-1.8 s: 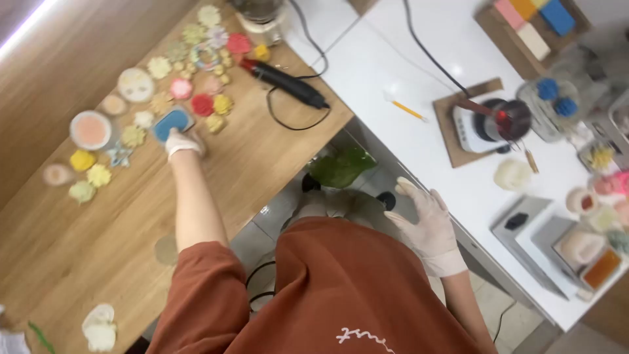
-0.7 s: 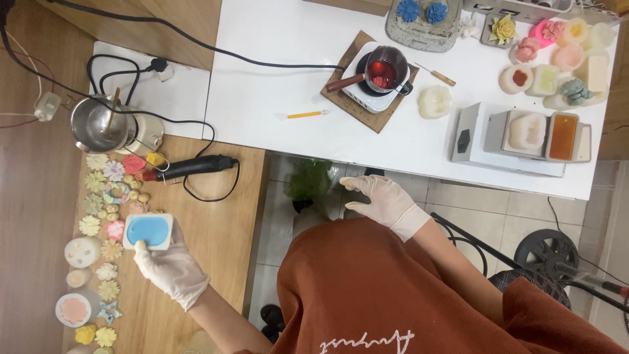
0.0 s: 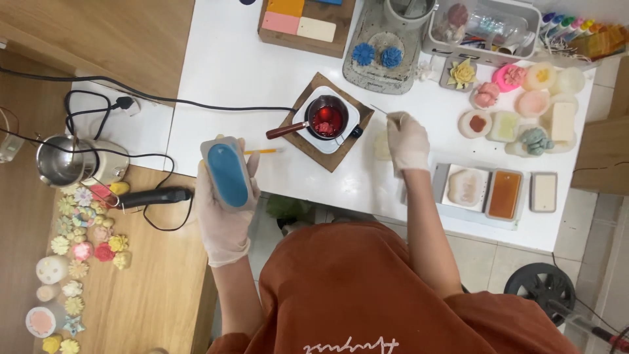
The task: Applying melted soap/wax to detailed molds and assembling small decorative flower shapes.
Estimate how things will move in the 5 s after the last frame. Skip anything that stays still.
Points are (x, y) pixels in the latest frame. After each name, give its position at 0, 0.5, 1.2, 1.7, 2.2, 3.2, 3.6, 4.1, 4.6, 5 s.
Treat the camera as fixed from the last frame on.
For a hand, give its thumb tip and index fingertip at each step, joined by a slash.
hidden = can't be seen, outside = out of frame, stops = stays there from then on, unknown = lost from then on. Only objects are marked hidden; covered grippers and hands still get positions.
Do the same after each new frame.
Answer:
oval silicone mold with blue wax: (228, 174) (279, 149) (317, 66) (349, 68) (349, 68) (350, 73) stops
left hand: (244, 174)/(225, 146) (249, 140)/(274, 117) (303, 45)/(325, 50) (344, 46)/(358, 55) (346, 46)/(363, 59) (348, 53)/(357, 59) stops
right hand: (390, 122)/(391, 119) (387, 129)/(399, 117) (396, 122)/(397, 118) (376, 78)/(375, 83) (373, 79)/(373, 76) (374, 81)/(374, 80) stops

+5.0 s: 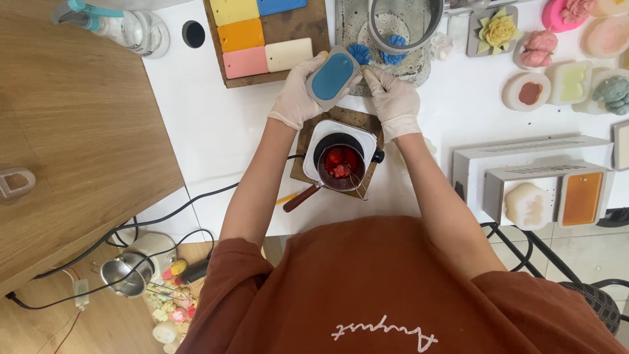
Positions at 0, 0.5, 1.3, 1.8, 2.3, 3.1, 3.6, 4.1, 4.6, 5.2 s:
oval silicone mold with blue wax: (332, 77) (338, 75) (332, 67) (311, 78) (312, 86) (319, 87) (330, 178) (321, 234) (232, 297) (218, 298)
wooden-handled needle awl: hidden hidden hidden hidden hidden hidden (394, 216) (367, 318) (371, 176) (311, 335)
left hand: (321, 55)/(330, 49) (326, 49)/(346, 50) (317, 42)/(338, 41) (294, 53)/(318, 54) (293, 60)/(320, 61) (297, 63)/(324, 61) (297, 160)/(332, 142) (282, 209)/(317, 192) (174, 302)/(220, 253) (174, 312)/(196, 271)
right hand: (365, 75)/(369, 69) (370, 70)/(372, 67) (368, 72)/(369, 74) (368, 73)/(374, 66) (364, 72)/(375, 68) (374, 92)/(376, 87) (375, 145)/(360, 123) (352, 212)/(347, 199) (383, 133)/(374, 117) (342, 234)/(332, 210)

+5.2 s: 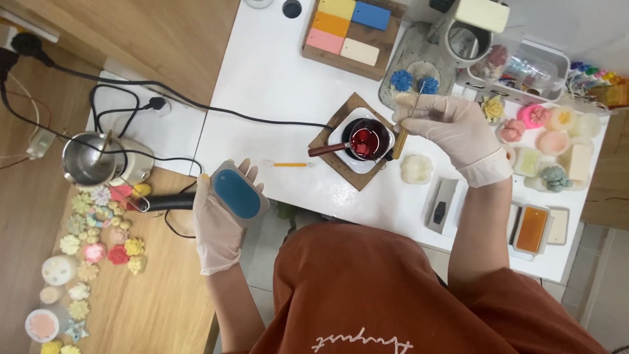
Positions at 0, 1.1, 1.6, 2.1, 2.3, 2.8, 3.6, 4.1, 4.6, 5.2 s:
oval silicone mold with blue wax: (238, 194) (282, 206) (253, 209) (251, 188) (246, 188) (270, 151) (347, 162) (352, 163) (345, 169) (361, 168)
wooden-handled needle awl: (405, 130) hidden (438, 134) (433, 136) stops
yellow craft tool with white tips: (289, 164) (289, 164) (289, 164) (275, 149) (280, 152) (330, 188) (445, 167) (411, 182) (398, 184) (413, 184)
black heat gun with red nozzle: (167, 202) (167, 202) (167, 202) (167, 202) (167, 202) (167, 202) (167, 202) (167, 202) (160, 204) (207, 208)
left hand: (200, 178)/(231, 161) (250, 198)/(269, 178) (215, 204)/(243, 183) (213, 179)/(234, 156) (211, 167)/(248, 153) (232, 124)/(279, 112) (320, 113)/(375, 111) (317, 130)/(354, 123) (197, 184)/(159, 218) (221, 203)/(214, 216)
right hand: (410, 121)/(405, 107) (482, 95)/(482, 92) (438, 127)/(448, 119) (289, 157)/(281, 146) (288, 162)/(291, 151) (333, 178)/(318, 180) (400, 149)/(401, 145) (397, 152)/(382, 147) (379, 146)/(369, 154) (396, 144)/(385, 150)

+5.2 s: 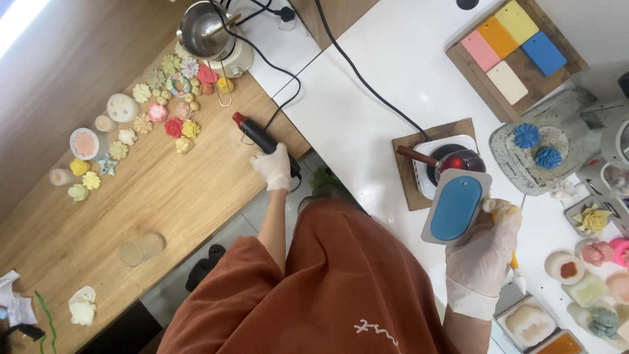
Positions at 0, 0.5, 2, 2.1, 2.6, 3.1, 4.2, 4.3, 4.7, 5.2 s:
oval silicone mold with blue wax: (456, 207) (468, 214) (470, 206) (468, 198) (488, 205) (484, 213) (491, 224) (491, 223) (488, 220) (501, 218)
yellow craft tool with white tips: (514, 260) (528, 271) (560, 269) (558, 241) outside outside outside outside outside (622, 290)
black heat gun with red nozzle: (265, 144) (339, 116) (329, 114) stops
left hand: (279, 147)/(265, 154) (344, 132)/(334, 129) (340, 117)/(334, 112) (398, 139)/(415, 116) (498, 169)/(528, 159) (492, 155)/(539, 190) (515, 171)/(545, 208) (516, 171)/(544, 207) (512, 172)/(544, 207) (522, 165)/(553, 213)
right hand: (514, 210)/(493, 207) (521, 221)/(505, 218) (531, 214)/(504, 210) (543, 211)/(503, 199) (617, 292)/(624, 231) (559, 245)/(558, 235) (536, 239)/(548, 243) (536, 239)/(548, 243) (534, 234)/(544, 239) (530, 225)/(541, 228)

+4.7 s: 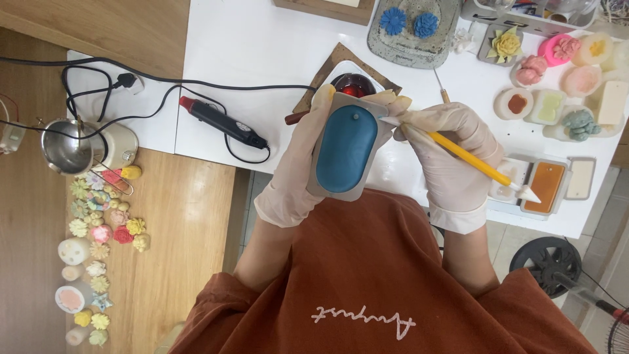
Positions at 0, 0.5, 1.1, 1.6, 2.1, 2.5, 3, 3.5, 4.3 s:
oval silicone mold with blue wax: (346, 148) (349, 142) (357, 128) (371, 84) (382, 44) (375, 46) (378, 52) (374, 51) (373, 50)
yellow craft tool with white tips: (464, 155) (449, 151) (448, 139) (468, 95) (452, 55) (432, 55) (428, 56) (434, 52) (434, 58)
left hand: (326, 94)/(388, 99) (326, 83)/(392, 102) (339, 71)/(396, 76) (359, 26)/(408, 41) outside/(415, 18) (380, 13)/(396, 31) (381, 21)/(395, 37) (376, 19)/(394, 35) (377, 20)/(399, 33)
right hand: (407, 125)/(417, 124) (402, 118)/(411, 115) (406, 108)/(414, 103) (432, 66)/(436, 61) (428, 33)/(428, 31) (413, 36)/(411, 40) (409, 39)/(408, 43) (415, 38)/(413, 43) (417, 42)/(415, 46)

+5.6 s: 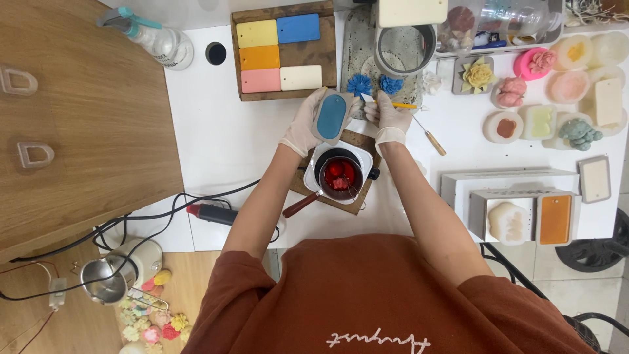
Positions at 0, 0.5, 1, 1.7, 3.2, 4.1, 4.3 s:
oval silicone mold with blue wax: (331, 117) (332, 118) (343, 142) (337, 216) (324, 246) (336, 200) (339, 165)
yellow craft tool with white tips: (398, 104) (409, 107) (425, 133) (436, 199) (418, 227) (422, 185) (412, 150)
left hand: (324, 87)/(352, 94) (324, 87)/(352, 93) (337, 102)/(368, 103) (343, 183)/(369, 178) (337, 219)/(349, 222) (354, 172)/(360, 184) (354, 130)/(366, 142)
right hand: (381, 92)/(379, 96) (393, 93)/(387, 101) (399, 123)/(400, 120) (393, 194)/(401, 188) (373, 222)/(382, 222) (381, 179)/(388, 177) (379, 146)/(383, 143)

